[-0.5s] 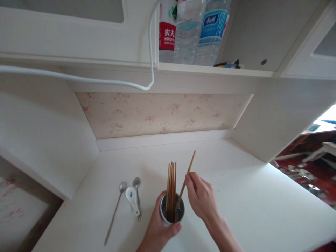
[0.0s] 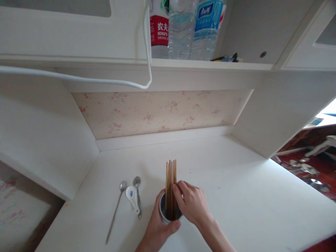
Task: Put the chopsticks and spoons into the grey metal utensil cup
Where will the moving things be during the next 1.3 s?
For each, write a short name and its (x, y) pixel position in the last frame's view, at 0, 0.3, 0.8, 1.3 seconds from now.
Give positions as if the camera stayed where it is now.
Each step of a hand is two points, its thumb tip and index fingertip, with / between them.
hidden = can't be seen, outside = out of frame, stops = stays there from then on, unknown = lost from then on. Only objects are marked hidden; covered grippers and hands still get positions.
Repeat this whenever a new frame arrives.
left hand: (177, 224)/(168, 190) (179, 228)/(171, 191) (167, 227)/(160, 191) (120, 202)/(117, 208)
right hand: (175, 186)/(178, 195) (176, 210)/(176, 188) (170, 228)/(172, 193) (168, 227)/(173, 192)

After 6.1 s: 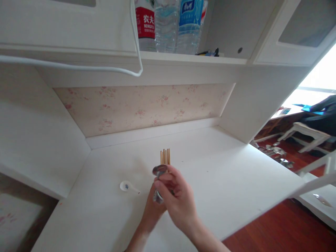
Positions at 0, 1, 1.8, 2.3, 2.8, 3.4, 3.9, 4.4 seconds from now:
shorter metal spoon: (159, 178) (177, 173) (173, 178) stops
white ceramic soup spoon: (129, 187) (129, 187) (129, 187) (131, 185) (129, 186) (151, 173) (166, 187) (166, 188)
right hand: (158, 182)/(161, 169) (175, 175)/(176, 174) (170, 207)/(174, 177) (167, 204)/(171, 180) stops

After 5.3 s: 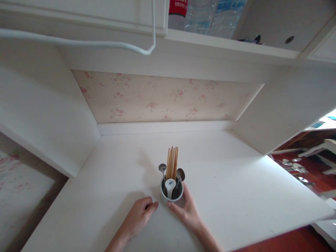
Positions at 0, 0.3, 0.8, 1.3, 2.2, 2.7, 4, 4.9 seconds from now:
grey metal utensil cup: (172, 190) (172, 191) (170, 191) (171, 190) (206, 152) (210, 149) stops
bunch of wooden chopsticks: (172, 165) (172, 165) (169, 164) (171, 163) (210, 133) (213, 131) stops
long thin metal spoon: (163, 172) (163, 172) (162, 171) (163, 171) (204, 136) (207, 134) stops
shorter metal spoon: (179, 178) (179, 178) (177, 177) (178, 174) (216, 141) (218, 139) stops
white ceramic soup spoon: (170, 187) (170, 187) (170, 185) (170, 185) (210, 146) (213, 143) stops
left hand: (158, 202)/(150, 212) (159, 202)/(150, 213) (159, 204)/(151, 216) (159, 206)/(151, 217) (159, 204)/(150, 215) (159, 202)/(149, 212) (164, 191)/(159, 196) (161, 193)/(157, 198)
right hand: (169, 202)/(174, 182) (169, 205)/(178, 179) (163, 195)/(177, 176) (165, 194)/(178, 177) (205, 151)/(212, 144) (207, 148)/(213, 143) (178, 175)/(177, 178) (162, 184)/(160, 188)

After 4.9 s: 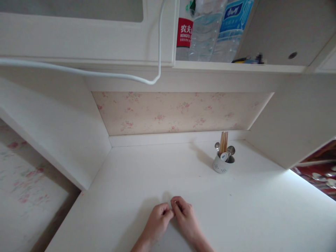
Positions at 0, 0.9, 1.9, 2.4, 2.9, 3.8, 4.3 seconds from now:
grey metal utensil cup: (223, 164) (223, 164) (223, 164) (223, 164) (212, 167) (168, 203) (164, 215)
bunch of wooden chopsticks: (224, 143) (224, 143) (224, 143) (224, 143) (205, 147) (144, 189) hidden
long thin metal spoon: (217, 148) (217, 148) (217, 148) (217, 148) (201, 150) (143, 197) hidden
shorter metal spoon: (230, 152) (230, 152) (230, 152) (230, 152) (214, 150) (153, 186) (146, 189)
white ceramic soup spoon: (224, 157) (224, 157) (224, 157) (224, 157) (212, 158) (155, 195) (148, 200)
left hand: (171, 211)/(168, 217) (171, 212)/(167, 217) (173, 213)/(167, 219) (171, 205)/(164, 214) (160, 188)/(160, 195) (141, 184)/(143, 179) (144, 182)/(143, 182)
right hand: (172, 201)/(170, 206) (172, 202)/(170, 206) (197, 188)/(198, 186) (217, 168)/(237, 162) (206, 169)/(211, 162) (175, 222)/(169, 197) (170, 235)/(166, 215)

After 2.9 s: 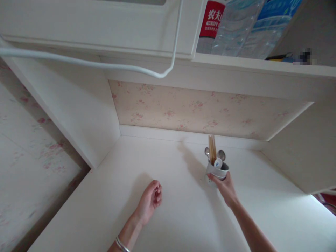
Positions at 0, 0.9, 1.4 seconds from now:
grey metal utensil cup: (217, 172) (165, 198) (159, 208)
bunch of wooden chopsticks: (213, 150) (144, 179) hidden
long thin metal spoon: (207, 153) (142, 187) hidden
shorter metal spoon: (222, 156) (152, 179) (146, 180)
white ceramic soup spoon: (218, 164) (154, 187) (146, 190)
left hand: (159, 181)/(158, 188) (143, 174)/(144, 170) (145, 173)/(145, 172)
right hand: (209, 173)/(216, 167) (169, 217)/(167, 192) (162, 227)/(161, 207)

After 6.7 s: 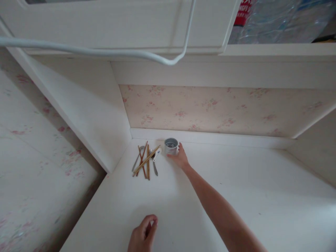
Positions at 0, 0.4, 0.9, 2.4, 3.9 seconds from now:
bunch of wooden chopsticks: (145, 161) (145, 161) (145, 161) (145, 161) (142, 187)
long thin metal spoon: (137, 160) (137, 160) (137, 160) (137, 160) (141, 181)
shorter metal spoon: (154, 165) (154, 165) (154, 165) (154, 165) (157, 211)
white ceramic soup spoon: (157, 153) (157, 153) (157, 153) (157, 153) (158, 184)
left hand: (158, 218)/(158, 224) (181, 197)/(173, 209) (192, 197)/(185, 207) (171, 178)/(169, 180) (158, 188)/(158, 180)
right hand: (168, 155)/(178, 144) (189, 188)/(189, 192) (188, 208)/(191, 222) (191, 209)/(188, 203) (189, 210)/(186, 212)

